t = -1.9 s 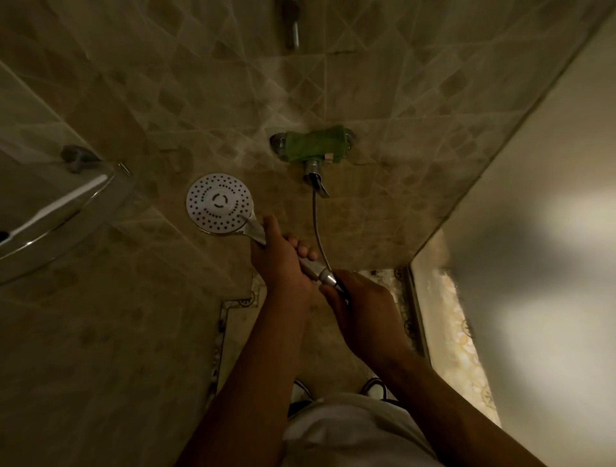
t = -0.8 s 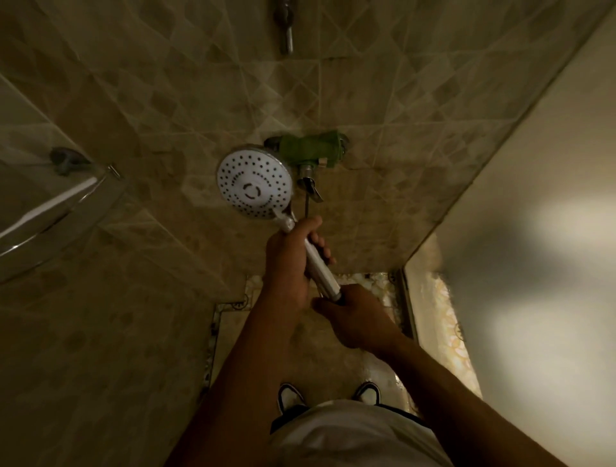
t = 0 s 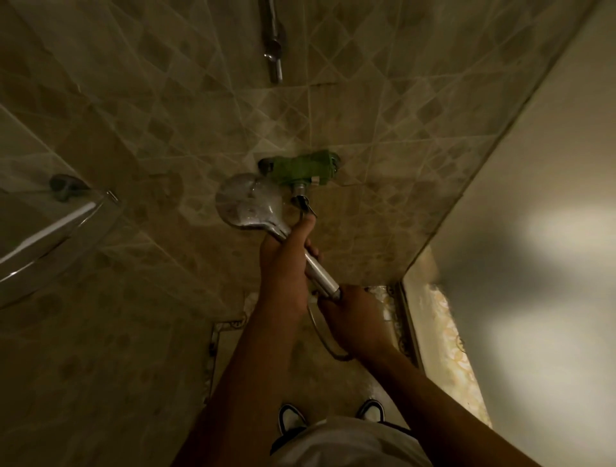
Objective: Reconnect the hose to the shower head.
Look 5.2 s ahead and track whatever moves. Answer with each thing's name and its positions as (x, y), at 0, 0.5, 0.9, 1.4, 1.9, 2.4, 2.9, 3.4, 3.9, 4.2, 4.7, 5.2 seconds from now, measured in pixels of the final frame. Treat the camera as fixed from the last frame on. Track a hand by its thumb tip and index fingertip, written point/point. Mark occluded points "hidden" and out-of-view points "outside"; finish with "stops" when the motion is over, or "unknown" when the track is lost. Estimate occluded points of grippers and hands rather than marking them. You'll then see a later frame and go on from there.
chrome handheld shower head: (270, 224) (272, 204) (263, 220) (262, 218) (281, 206) (265, 210) (255, 211) (260, 210) (258, 218) (272, 204) (258, 214) (265, 209)
flexible metal shower hose: (326, 346) (336, 354) (344, 347) (298, 215) (320, 278) (342, 342) (307, 230) (331, 343) (304, 236) (336, 351) (337, 346) (336, 346)
left hand: (313, 219)/(306, 229) (301, 219)/(300, 231) (308, 215)/(297, 235) (315, 218)/(305, 229) (320, 214)/(307, 225) (311, 214)/(299, 228) (302, 209)/(292, 221) (316, 217)/(300, 224) (304, 216)/(293, 231) (306, 210)/(301, 230) (302, 210)/(294, 229) (298, 208)/(286, 237)
right hand: (323, 294)/(327, 307) (305, 302)/(317, 318) (303, 307)/(317, 317) (309, 291)/(314, 303) (310, 291)/(317, 304) (313, 282)/(318, 289) (307, 281)/(313, 294) (309, 282)/(319, 298) (302, 291)/(311, 305) (295, 299)/(310, 312) (295, 298)/(313, 308) (287, 307)/(308, 312)

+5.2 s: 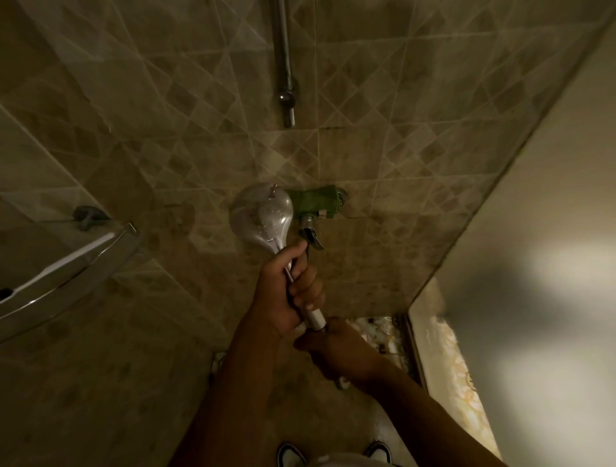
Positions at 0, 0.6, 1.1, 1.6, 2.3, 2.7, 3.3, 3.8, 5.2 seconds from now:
chrome handheld shower head: (276, 245) (277, 243) (263, 240) (273, 241) (320, 241) (368, 258) (380, 281) (376, 299) (407, 295)
flexible metal shower hose: (343, 384) (341, 381) (351, 381) (343, 381) (344, 373) (387, 373) (363, 321) (347, 315) (358, 321)
left hand: (307, 244)/(296, 272) (304, 245)/(297, 262) (308, 237)/(301, 253) (304, 237)/(290, 263) (333, 228)/(344, 255) (383, 251)/(385, 268) (337, 249)/(344, 272) (302, 221)/(317, 228) unknown
right hand: (295, 342)/(315, 347) (300, 333)/(316, 343) (303, 329)/(319, 338) (299, 333)/(317, 342) (325, 310)/(331, 324) (369, 312)/(366, 317) (368, 290)/(371, 304) (367, 305)/(369, 315) (401, 306)/(404, 316)

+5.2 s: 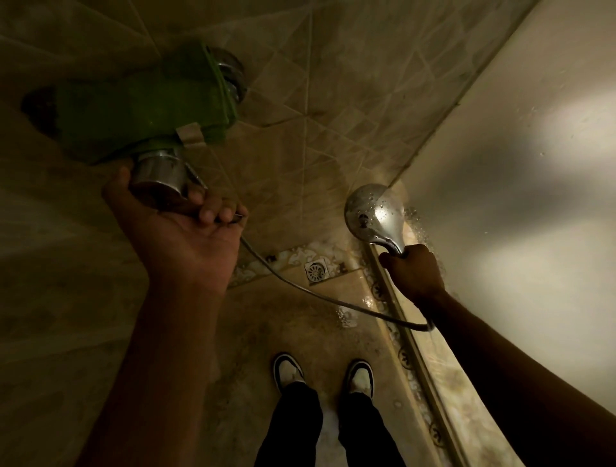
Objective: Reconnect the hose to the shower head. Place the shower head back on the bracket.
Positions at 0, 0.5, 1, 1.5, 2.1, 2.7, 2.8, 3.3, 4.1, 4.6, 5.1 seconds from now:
chrome handheld shower head: (389, 239) (390, 237) (393, 236) (377, 247) (369, 177) hidden hidden hidden hidden hidden hidden
flexible metal shower hose: (322, 298) (328, 290) (326, 298) (313, 295) (347, 365) hidden hidden hidden hidden hidden hidden
chrome faucet lever: hidden (178, 200) (181, 198) (175, 198) (161, 200) (161, 200) hidden hidden hidden hidden hidden
right hand: (384, 258)/(390, 272) (385, 257)/(392, 271) (386, 254)/(394, 268) (369, 261)/(379, 276) (360, 230)/(384, 210) unknown

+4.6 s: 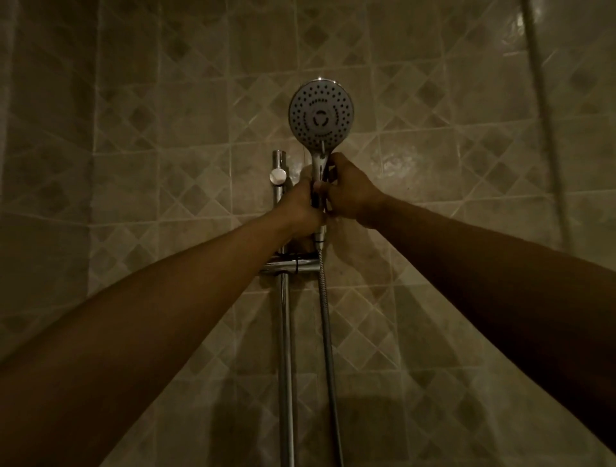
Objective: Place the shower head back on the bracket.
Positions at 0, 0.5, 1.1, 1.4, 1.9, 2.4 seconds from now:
chrome handheld shower head: (321, 152) (311, 158) (308, 161) (309, 172) (315, 177) (320, 177)
flexible metal shower hose: (329, 361) (321, 370) (326, 374) (325, 379) stops
left hand: (326, 216)/(318, 181) (318, 220)/(308, 192) (318, 223)/(305, 193) (316, 236)/(310, 208) (321, 241)/(312, 210) (321, 242)/(308, 216)
right hand: (316, 184)/(321, 167) (309, 187)/(312, 170) (309, 191)/(311, 173) (310, 203)/(311, 186) (311, 209)/(309, 204) (312, 212)/(311, 209)

